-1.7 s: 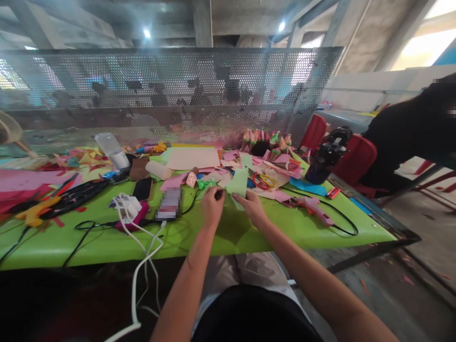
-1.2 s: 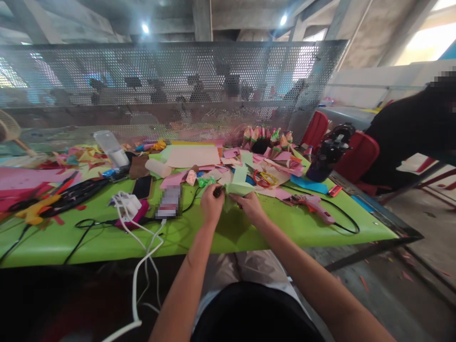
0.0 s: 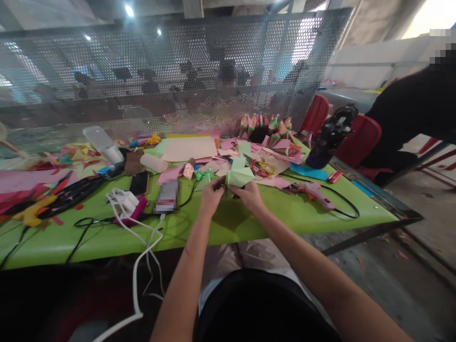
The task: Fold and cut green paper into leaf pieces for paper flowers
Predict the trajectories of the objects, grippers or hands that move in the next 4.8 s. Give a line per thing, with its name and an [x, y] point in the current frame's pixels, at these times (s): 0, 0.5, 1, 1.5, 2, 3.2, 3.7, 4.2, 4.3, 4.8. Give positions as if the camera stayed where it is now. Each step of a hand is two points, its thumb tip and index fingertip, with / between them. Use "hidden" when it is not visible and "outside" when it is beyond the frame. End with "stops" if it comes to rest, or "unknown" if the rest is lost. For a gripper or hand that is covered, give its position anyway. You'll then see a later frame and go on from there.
light green paper sheet: [239, 177] [241, 175] [240, 176] [240, 176] [239, 178] [236, 179] [237, 178] [234, 182] stops
right hand: [228, 187]/[231, 186] [227, 185]/[231, 186] [227, 185]/[231, 186] [228, 184]/[231, 186] [227, 185]/[229, 185] [239, 175]/[240, 174] [240, 175]/[238, 175] [238, 176]/[234, 179] stops

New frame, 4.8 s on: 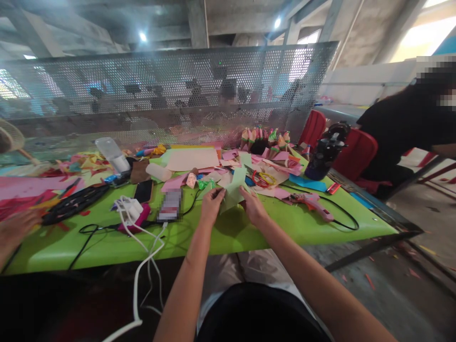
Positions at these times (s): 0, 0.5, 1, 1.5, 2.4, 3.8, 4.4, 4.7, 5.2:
right hand: [239, 187]/[234, 189] [240, 186]/[237, 188] [242, 185]/[239, 186] [240, 187]/[237, 187] [231, 195]/[233, 192] [228, 199]/[228, 198] [231, 196]/[231, 193] stops

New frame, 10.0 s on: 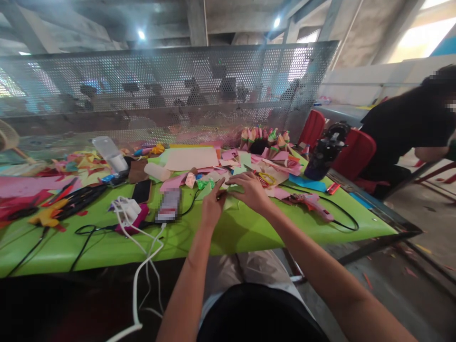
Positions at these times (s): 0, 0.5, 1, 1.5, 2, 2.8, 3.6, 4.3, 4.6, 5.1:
light green paper sheet: [232, 187] [236, 181] [242, 181] [244, 176] [241, 184] [243, 191] [244, 191] [246, 193] [246, 194] [239, 188]
left hand: [226, 195]/[225, 179] [226, 196]/[226, 185] [228, 186]/[228, 183] [231, 180]/[233, 179] [227, 179]/[228, 182] [233, 182]/[233, 187] [231, 184]/[232, 185] [233, 183]/[232, 184] [230, 186]/[232, 186] [226, 182]/[228, 182]
right hand: [230, 190]/[227, 185] [237, 185]/[236, 185] [249, 172]/[249, 173] [248, 168]/[250, 170] [246, 176]/[248, 179] [238, 180]/[234, 181] [230, 180]/[233, 181] [233, 183]/[234, 184] [234, 184]/[234, 185] [239, 183]/[239, 181]

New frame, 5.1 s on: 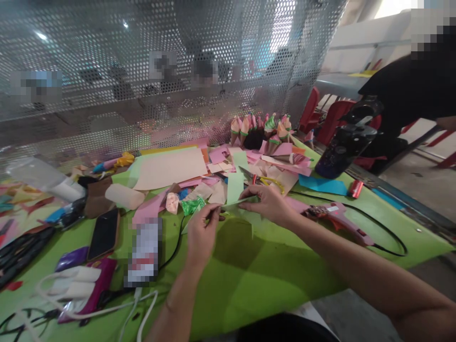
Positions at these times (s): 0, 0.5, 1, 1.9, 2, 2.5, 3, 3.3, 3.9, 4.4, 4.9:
light green paper sheet: [241, 215] [242, 214] [243, 222] [244, 217] [245, 219] [238, 212] [240, 218] [239, 214] [239, 217] [241, 226] [237, 223]
left hand: [221, 210]/[223, 208] [228, 213]/[231, 211] [228, 214]/[231, 215] [221, 213]/[224, 214] [221, 213]/[225, 214] [214, 210]/[217, 213] [224, 215]/[227, 216] [223, 212]/[226, 213] [223, 209]/[224, 209] [228, 211]/[228, 207] [223, 209]/[224, 204]
right hand: [239, 207]/[239, 203] [240, 212]/[239, 210] [235, 212]/[236, 214] [242, 202]/[243, 205] [241, 204]/[242, 206] [243, 202]/[245, 204] [238, 209]/[238, 210] [238, 206]/[231, 203] [242, 206]/[232, 204] [241, 212]/[228, 212] [238, 213]/[220, 205]

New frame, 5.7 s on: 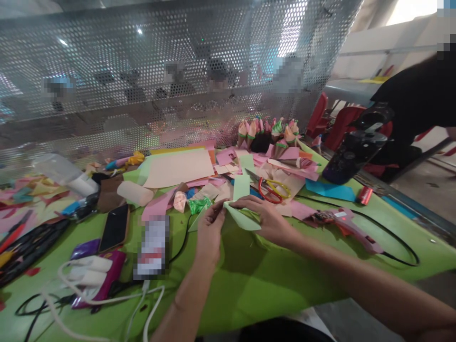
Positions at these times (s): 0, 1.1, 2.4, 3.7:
light green paper sheet: [242, 219] [246, 215] [232, 213] [229, 213]
left hand: [228, 208]/[226, 201] [239, 215]/[240, 206] [215, 203]/[214, 205] [217, 203]/[212, 206]
right hand: [240, 227]/[227, 206] [243, 211]/[239, 213] [249, 197]/[243, 203] [246, 206]/[236, 202]

